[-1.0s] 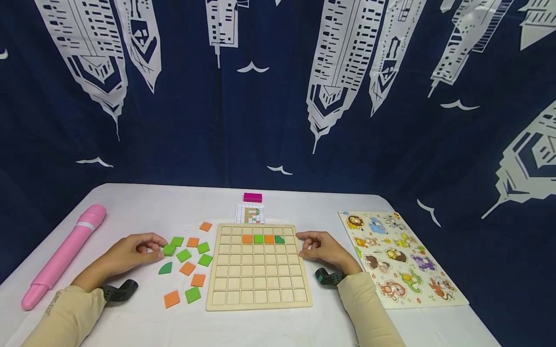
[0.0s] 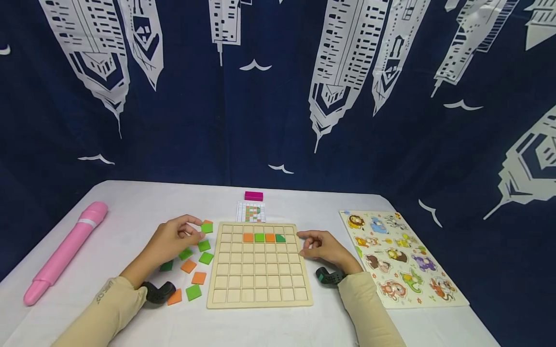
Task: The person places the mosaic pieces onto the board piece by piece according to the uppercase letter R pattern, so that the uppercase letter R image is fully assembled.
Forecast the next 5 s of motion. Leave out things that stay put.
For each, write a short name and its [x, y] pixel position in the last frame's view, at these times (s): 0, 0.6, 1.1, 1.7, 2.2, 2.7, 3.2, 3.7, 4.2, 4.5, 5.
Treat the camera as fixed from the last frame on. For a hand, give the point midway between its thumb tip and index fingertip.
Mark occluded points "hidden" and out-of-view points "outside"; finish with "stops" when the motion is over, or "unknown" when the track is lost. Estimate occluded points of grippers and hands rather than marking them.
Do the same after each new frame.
light green square tile: [207, 227] [244, 223] [246, 228] [248, 245] stops
left hand: [211, 230] [246, 225] [250, 230] [250, 246] [250, 248] [250, 248] [251, 240] [226, 253] [205, 267] [192, 276] [180, 292]

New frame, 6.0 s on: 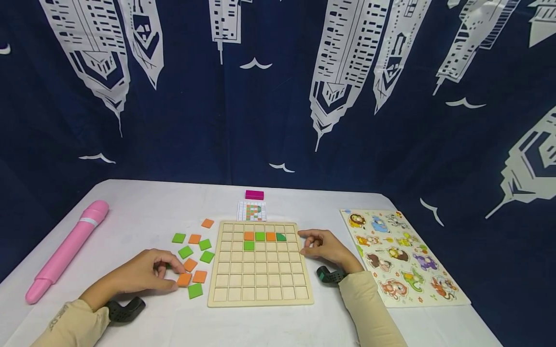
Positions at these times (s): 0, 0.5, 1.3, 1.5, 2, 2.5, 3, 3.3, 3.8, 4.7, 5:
orange square tile: [184, 280] [187, 272] [228, 257] [240, 254] [249, 253] [253, 241] [251, 247] [250, 253] stops
left hand: [187, 280] [192, 273] [230, 261] [241, 256] [251, 255] [255, 244] [253, 250] [252, 255] [251, 257] [248, 241] [222, 222]

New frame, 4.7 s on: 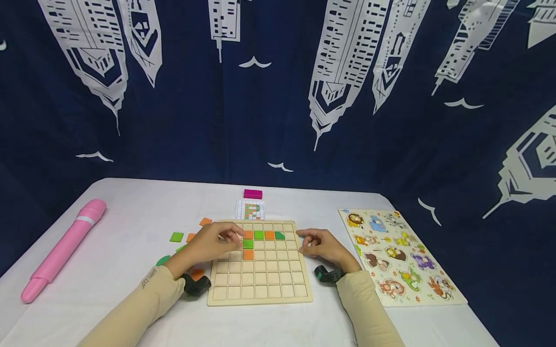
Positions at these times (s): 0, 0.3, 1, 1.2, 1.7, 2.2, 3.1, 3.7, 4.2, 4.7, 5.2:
light green square tile: [176, 237] [176, 237] [176, 237] [176, 237] [176, 237] [177, 237] [178, 231] [190, 221] [211, 221] [234, 225] [250, 239]
left hand: [247, 240] [220, 222] [177, 216] [177, 219] [179, 234] [179, 238] [179, 232] [194, 224] [215, 222] [237, 227] [253, 241]

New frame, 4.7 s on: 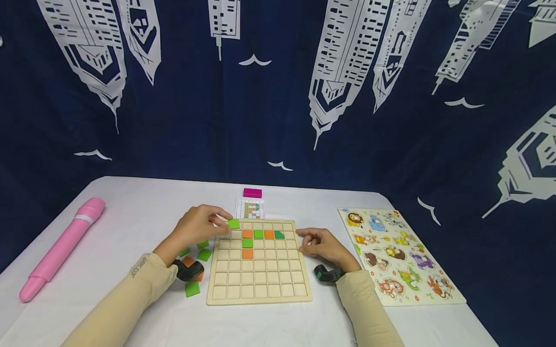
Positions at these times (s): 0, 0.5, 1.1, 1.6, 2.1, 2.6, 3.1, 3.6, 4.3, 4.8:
light green square tile: [234, 224] [249, 238] [259, 251] stops
left hand: [237, 226] [253, 241] [261, 254] [262, 256] [259, 253] [232, 239] [210, 227] [198, 230] [194, 238] [194, 235]

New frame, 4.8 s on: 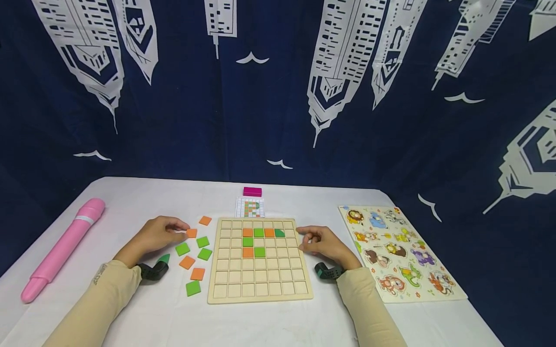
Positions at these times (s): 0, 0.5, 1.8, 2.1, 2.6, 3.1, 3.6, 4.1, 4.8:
orange square tile: [192, 233] [191, 229] [238, 232] [255, 236] [270, 243] [272, 251] stops
left hand: [194, 234] [194, 232] [240, 233] [258, 238] [273, 245] [275, 253] [274, 255] [272, 252] [213, 248]

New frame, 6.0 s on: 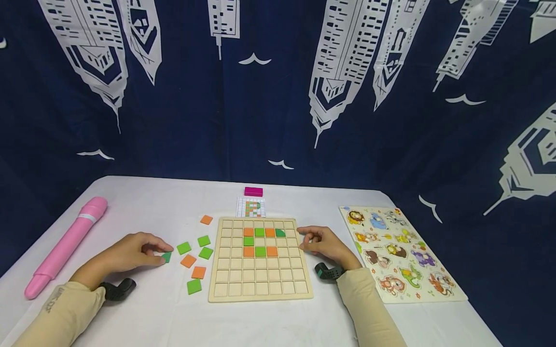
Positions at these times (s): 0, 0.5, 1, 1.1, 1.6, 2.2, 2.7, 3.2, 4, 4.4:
dark green quarter-circle tile: [166, 257] [163, 255] [178, 246] [183, 245] [217, 237] [260, 241] [280, 245] [284, 250] stops
left hand: [174, 257] [170, 256] [186, 245] [191, 243] [222, 237] [265, 240] [285, 243] [287, 250] stops

